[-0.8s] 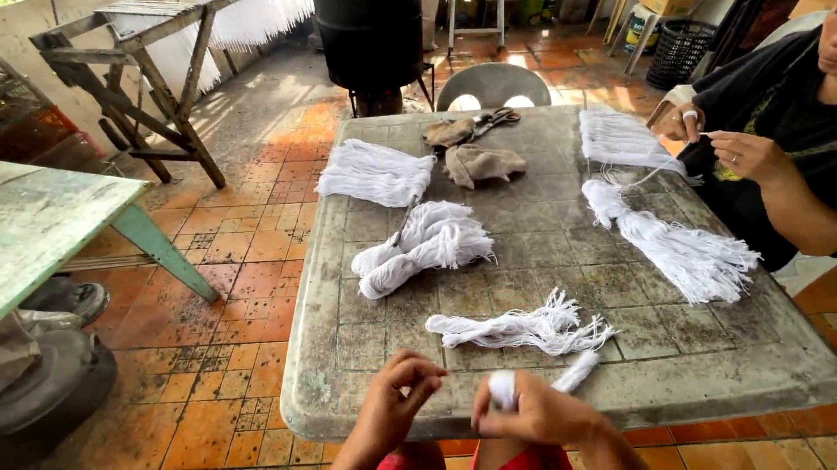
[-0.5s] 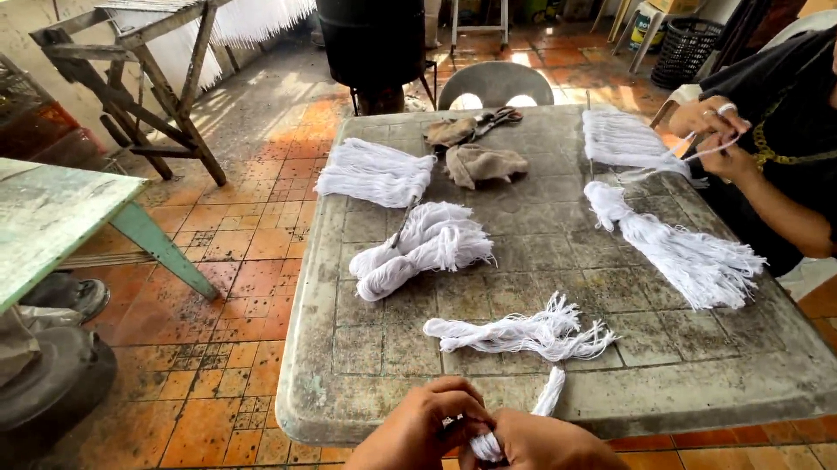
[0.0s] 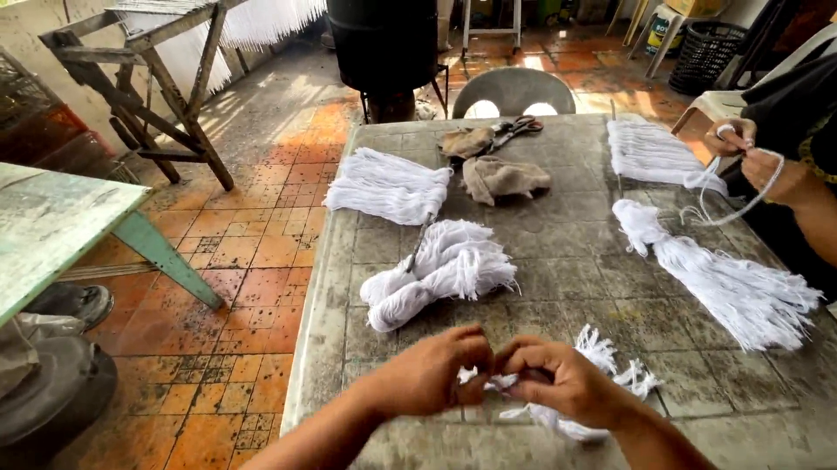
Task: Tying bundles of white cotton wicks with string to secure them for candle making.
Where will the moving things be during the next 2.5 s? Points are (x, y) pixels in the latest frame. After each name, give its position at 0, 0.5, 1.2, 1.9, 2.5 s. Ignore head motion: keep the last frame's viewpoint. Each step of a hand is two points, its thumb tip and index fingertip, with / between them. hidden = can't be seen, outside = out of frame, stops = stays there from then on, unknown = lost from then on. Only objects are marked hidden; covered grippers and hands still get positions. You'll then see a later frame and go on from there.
small white wick bundle: (505, 384) (527, 285) (564, 206) (490, 104) (458, 258)
stick strung with white wicks: (390, 188) (367, 180) (336, 232) (369, 314) (449, 372)
left hand: (479, 375)/(482, 370) (414, 205)/(409, 186) (261, 263)/(262, 238) (237, 338)/(260, 303) (366, 398)/(388, 347)
right hand: (506, 388)/(505, 389) (500, 221)/(486, 226) (564, 196)/(549, 199) (470, 122)/(479, 85) (472, 253)/(459, 242)

